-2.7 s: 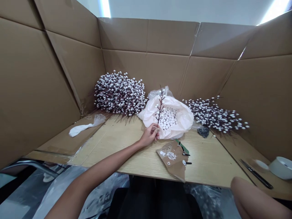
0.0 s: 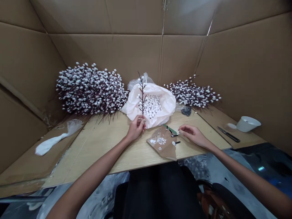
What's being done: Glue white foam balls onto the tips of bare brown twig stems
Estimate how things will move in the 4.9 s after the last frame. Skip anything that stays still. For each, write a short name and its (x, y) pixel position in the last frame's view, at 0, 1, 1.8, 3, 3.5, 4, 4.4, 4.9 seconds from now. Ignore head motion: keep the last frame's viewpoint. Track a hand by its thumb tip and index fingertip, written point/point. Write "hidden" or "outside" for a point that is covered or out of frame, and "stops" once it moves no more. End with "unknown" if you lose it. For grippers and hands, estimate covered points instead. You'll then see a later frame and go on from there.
brown twig stem with a few white balls: (143, 99) (143, 99) (146, 97) (155, 102) stops
small black glue applicator stick: (177, 142) (182, 129) (163, 133) (155, 139) stops
left hand: (146, 120)/(145, 119) (146, 120)/(145, 119) (149, 122)/(149, 121) (155, 127)/(155, 128) stops
right hand: (180, 131)/(179, 131) (182, 129)/(184, 132) (164, 134)/(162, 134) (158, 139)/(151, 140) (159, 139)/(154, 144) (157, 137)/(154, 141) (156, 139)/(154, 144) (157, 136)/(155, 141)

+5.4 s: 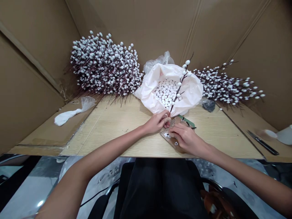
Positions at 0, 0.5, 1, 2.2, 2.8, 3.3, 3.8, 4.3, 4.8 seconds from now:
right hand: (174, 132)/(169, 135) (175, 128)/(170, 131) (174, 132)/(169, 136) (176, 133)/(171, 136) (177, 132)/(173, 136) stops

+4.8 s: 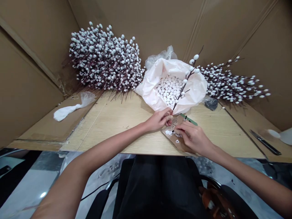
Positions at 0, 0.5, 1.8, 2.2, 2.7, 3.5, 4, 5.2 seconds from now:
brown twig stem with a few white balls: (184, 85) (185, 84) (164, 88) (167, 85) (168, 85) (168, 84) (168, 84) (172, 84)
small black glue applicator stick: (174, 131) (175, 128) (176, 84) (181, 84) (173, 93) (176, 91) (173, 94) (188, 81)
left hand: (174, 117)/(171, 118) (174, 117)/(171, 118) (168, 108)/(165, 109) (169, 109)/(166, 110) (169, 110)/(166, 110) (169, 111)/(166, 110) (170, 110)/(166, 110) (170, 111)/(167, 113)
right hand: (179, 129)/(174, 131) (181, 128)/(174, 130) (181, 85)/(177, 85) (184, 85)/(184, 85) (178, 98)/(173, 95) (180, 97)/(178, 93) (178, 99)/(173, 96) (190, 89)/(190, 82)

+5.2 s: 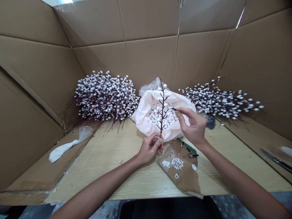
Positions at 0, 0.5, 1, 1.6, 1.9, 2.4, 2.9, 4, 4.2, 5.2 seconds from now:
small black glue applicator stick: (175, 109) (173, 109) (178, 93) (169, 80) (167, 85) (165, 86) (166, 87) stops
right hand: (178, 116)/(176, 110) (178, 115)/(175, 110) (181, 97)/(181, 93) (176, 82)/(172, 81) (175, 84)/(169, 84) (172, 86)/(166, 87) (174, 86)/(168, 88) stops

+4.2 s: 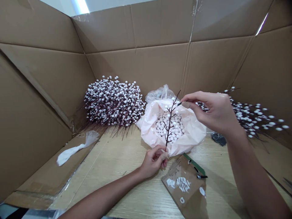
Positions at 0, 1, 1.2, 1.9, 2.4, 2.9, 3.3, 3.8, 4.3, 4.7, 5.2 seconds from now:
small black glue applicator stick: (179, 104) (178, 105) (179, 106) (179, 106) (180, 104) (180, 107) (178, 109) (196, 85) (191, 89) (190, 89) (188, 89)
right hand: (187, 104)/(180, 105) (186, 105)/(180, 106) (187, 105)/(181, 106) (186, 107)/(181, 107) (187, 105)/(182, 105) (188, 108)/(181, 108) (186, 109)/(181, 108) (203, 90)/(202, 85) (197, 94)/(195, 90) (198, 95)/(194, 91) (198, 96)/(192, 91)

